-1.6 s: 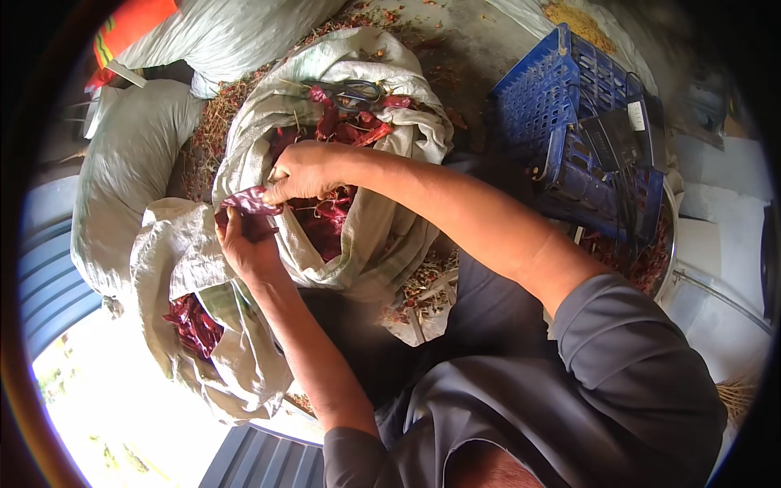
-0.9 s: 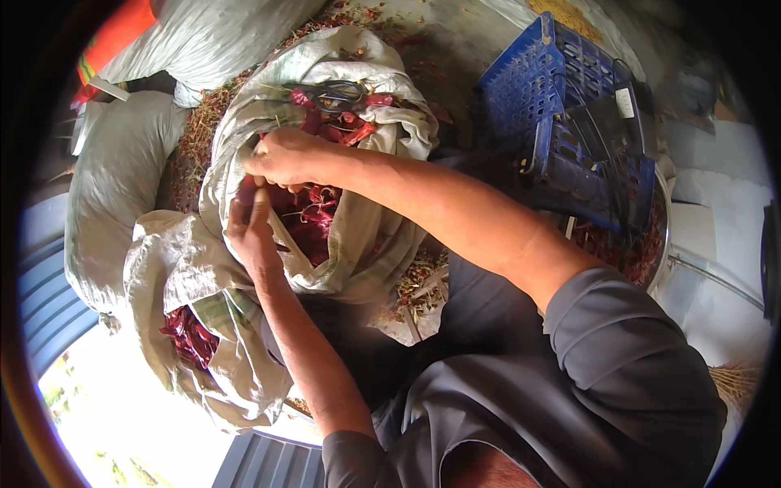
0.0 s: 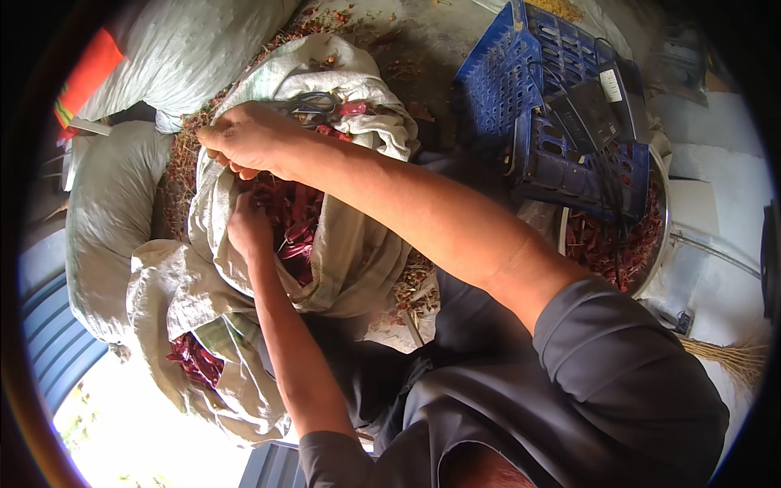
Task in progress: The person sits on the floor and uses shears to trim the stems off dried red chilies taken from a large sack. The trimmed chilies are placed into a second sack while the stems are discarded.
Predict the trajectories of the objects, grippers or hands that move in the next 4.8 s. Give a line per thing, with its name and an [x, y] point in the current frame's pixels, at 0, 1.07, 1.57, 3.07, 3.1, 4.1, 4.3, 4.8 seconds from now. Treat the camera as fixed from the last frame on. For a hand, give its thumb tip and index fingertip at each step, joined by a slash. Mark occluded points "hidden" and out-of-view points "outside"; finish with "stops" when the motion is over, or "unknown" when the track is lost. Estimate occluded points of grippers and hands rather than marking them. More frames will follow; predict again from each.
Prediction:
handful of dried red chilies: hidden [265, 261] [269, 246] hidden hidden hidden hidden hidden
bunch of chili stems: hidden hidden hidden [227, 140] [232, 137] [247, 140] [237, 145] [234, 151]
left hand: [261, 203]/[258, 196] [227, 248]/[232, 235] [266, 229]/[261, 224] [200, 301]/[193, 298] [209, 275]/[202, 269] [182, 350]/[175, 348] [168, 356]/[160, 356] [119, 340]/[115, 330]
right hand: [200, 137]/[212, 158] [239, 234]/[244, 223] [241, 230]/[269, 209] [202, 110]/[204, 130] [201, 105]/[204, 128] [236, 120]/[244, 134] [228, 125]/[237, 139] [224, 132]/[233, 145]

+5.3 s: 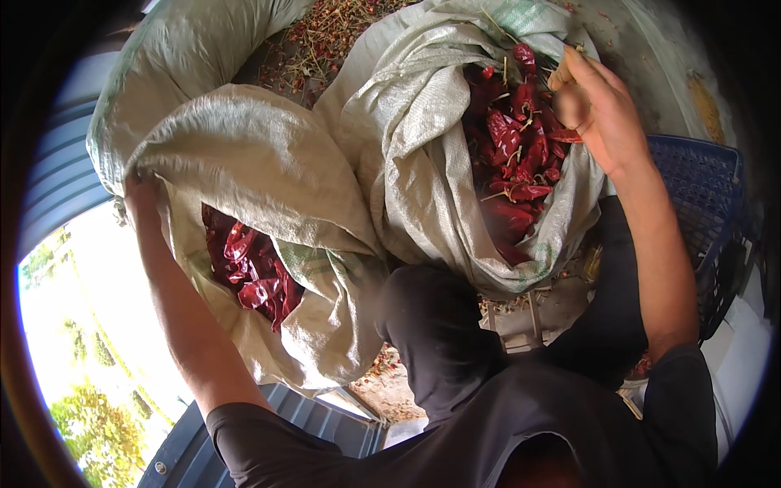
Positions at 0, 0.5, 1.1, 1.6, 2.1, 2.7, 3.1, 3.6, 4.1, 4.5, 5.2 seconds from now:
handful of dried red chilies: hidden hidden hidden hidden hidden hidden hidden hidden [482, 137] [512, 143] [540, 122]
bunch of chili stems: [561, 79] [551, 89] [551, 96] [558, 104] [571, 103] [572, 95] hidden hidden hidden hidden hidden
left hand: [148, 172]/[140, 162] [230, 185]/[212, 179] [298, 290]/[272, 251] [211, 239]/[191, 227] [259, 312]/[248, 298] [298, 290]/[289, 278] [235, 284]/[222, 276] [486, 118]/[462, 106] [483, 128]/[475, 106] [514, 121]/[515, 108] [548, 126]/[540, 114]
right hand: [572, 56]/[560, 72] [561, 63]/[547, 79] [557, 69]/[548, 87] [563, 75]/[554, 92] [577, 75]/[565, 92] [583, 67]/[568, 81] [625, 50]/[615, 82] [632, 49]/[615, 74] [573, 69]/[562, 75] [525, 107]/[539, 118] [569, 115]/[571, 135]

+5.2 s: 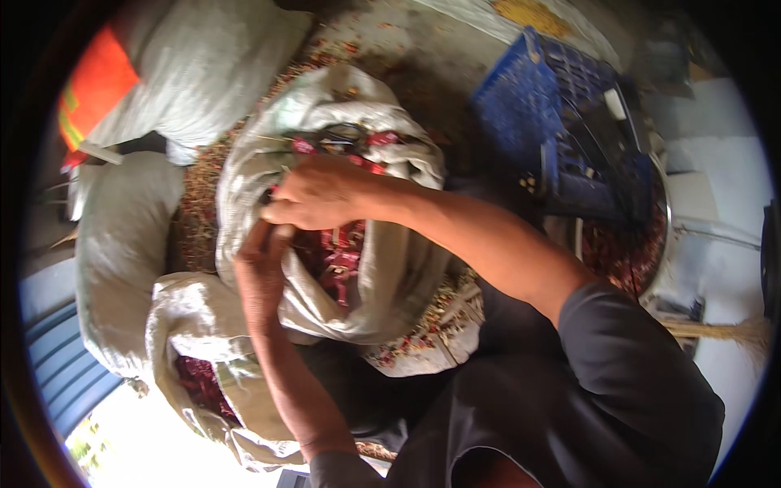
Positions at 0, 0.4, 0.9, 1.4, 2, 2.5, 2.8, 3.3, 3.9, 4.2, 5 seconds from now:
handful of dried red chilies: [273, 229] [267, 264] [255, 250] [244, 236] [254, 240] [267, 260] [269, 251] [258, 240] [274, 207] [268, 222] [272, 234]
bunch of chili stems: hidden [299, 89] [291, 154] hidden hidden hidden hidden hidden [274, 134] [283, 146] hidden
left hand: [287, 222]/[284, 215] [250, 221]/[255, 219] [276, 215]/[273, 214] [226, 234]/[228, 226] [252, 232]/[254, 224] [255, 234]/[257, 229] [258, 226]/[259, 220] [243, 213]/[247, 207] [284, 215]/[273, 209] [266, 216]/[262, 207] [279, 223]/[280, 223]
right hand: [273, 216]/[304, 213] [294, 70]/[285, 96] [290, 137]/[285, 155] [254, 238]/[288, 229] [257, 215]/[276, 232] [261, 247]/[285, 219] [257, 226]/[276, 212] [248, 202]/[273, 211] [261, 127]/[266, 130] [283, 168]/[308, 171] [272, 204]/[292, 202]

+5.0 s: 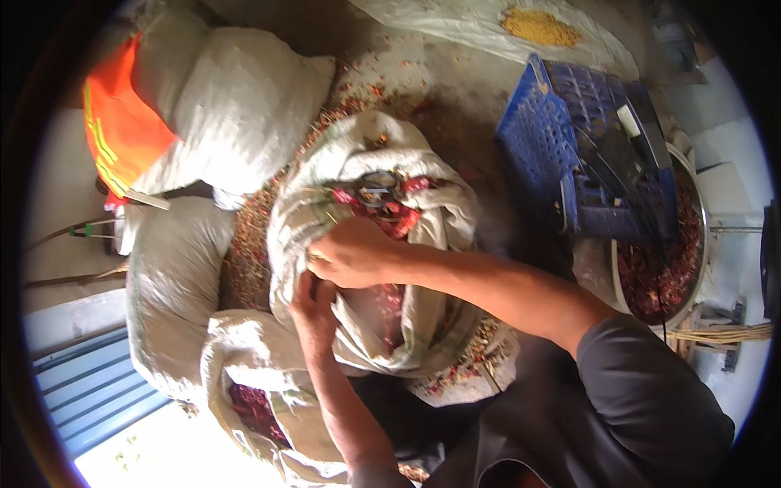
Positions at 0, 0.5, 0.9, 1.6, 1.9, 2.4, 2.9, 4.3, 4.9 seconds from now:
handful of dried red chilies: [320, 287] [322, 286] [315, 268] [312, 312] [316, 317] [308, 304] [306, 293] [315, 294] [316, 309]
bunch of chili stems: hidden hidden [313, 181] hidden hidden hidden hidden [318, 223] hidden
left hand: [325, 277]/[326, 276] [314, 262]/[319, 265] [321, 265]/[312, 256] [302, 288]/[295, 281] [304, 289]/[300, 276] [312, 282]/[308, 277] [312, 272]/[302, 261] [310, 265]/[311, 267] [312, 280]/[309, 277]
right hand: [317, 261]/[335, 258] [308, 236]/[321, 246] [296, 188]/[301, 181] [300, 266]/[348, 280] [323, 280]/[341, 273] [304, 282]/[331, 265] [311, 272]/[330, 266] [319, 239]/[327, 238] [332, 279]/[341, 269]

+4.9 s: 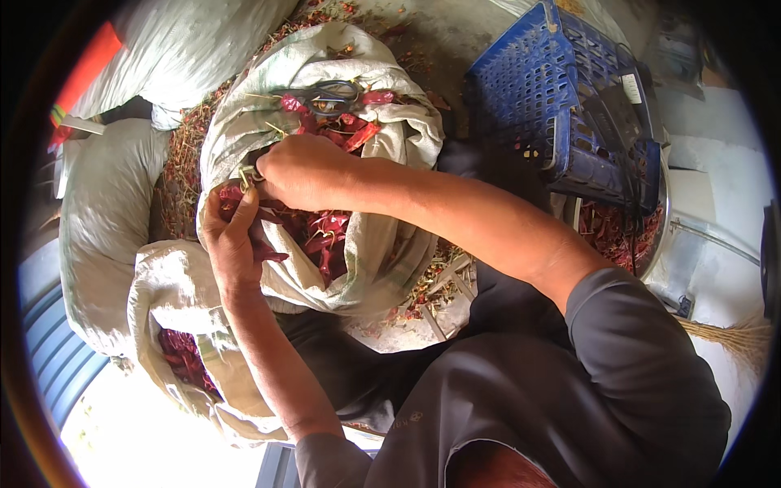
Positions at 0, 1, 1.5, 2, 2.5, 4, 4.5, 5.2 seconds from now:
handful of dried red chilies: hidden hidden hidden hidden [259, 212] [243, 207] [244, 210] [247, 212]
bunch of chili stems: hidden [244, 157] [239, 102] [256, 96] [252, 129] [233, 139] [263, 93] [250, 174]
left hand: [247, 189]/[244, 186] [252, 194]/[248, 178] [154, 340]/[149, 344] [293, 184]/[291, 162] [277, 224]/[266, 213] [238, 186]/[239, 175] [296, 182]/[281, 170] [240, 199]/[237, 198]
right hand: [270, 189]/[283, 179] [233, 183]/[256, 174] [222, 82]/[223, 90] [227, 64]/[238, 84] [247, 155]/[268, 150] [222, 162]/[245, 164] [251, 65]/[252, 74] [262, 207]/[278, 184]

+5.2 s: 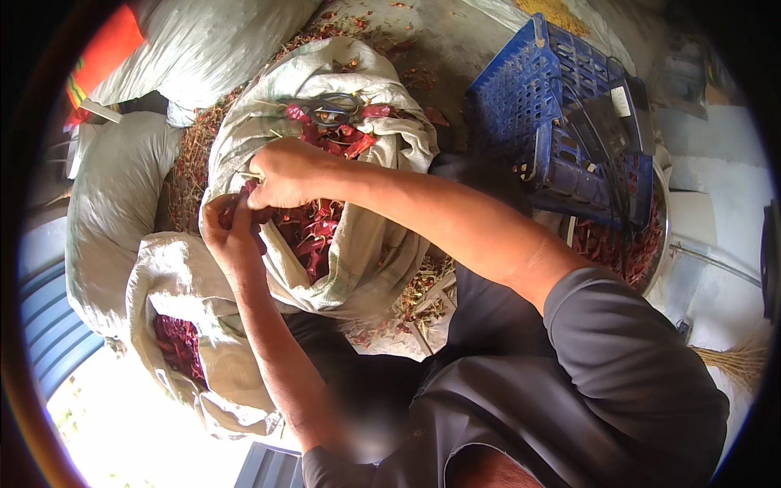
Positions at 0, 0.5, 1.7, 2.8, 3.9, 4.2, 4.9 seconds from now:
handful of dried red chilies: [244, 210] [234, 223] [247, 222] [254, 219] [266, 233] [258, 225] [261, 224]
bunch of chili stems: [250, 174] hidden [251, 167] [258, 148] hidden hidden hidden
left hand: [239, 197]/[237, 196] [219, 209]/[213, 203] [229, 196]/[233, 186] [242, 196]/[243, 191] [261, 215]/[263, 212] [248, 207]/[249, 200] [243, 193]/[254, 187]
right hand: [258, 206]/[274, 187] [244, 191]/[246, 178] [245, 192]/[253, 170] [243, 115]/[251, 154] [276, 207]/[279, 198] [246, 182]/[257, 190] [253, 187]/[255, 194]

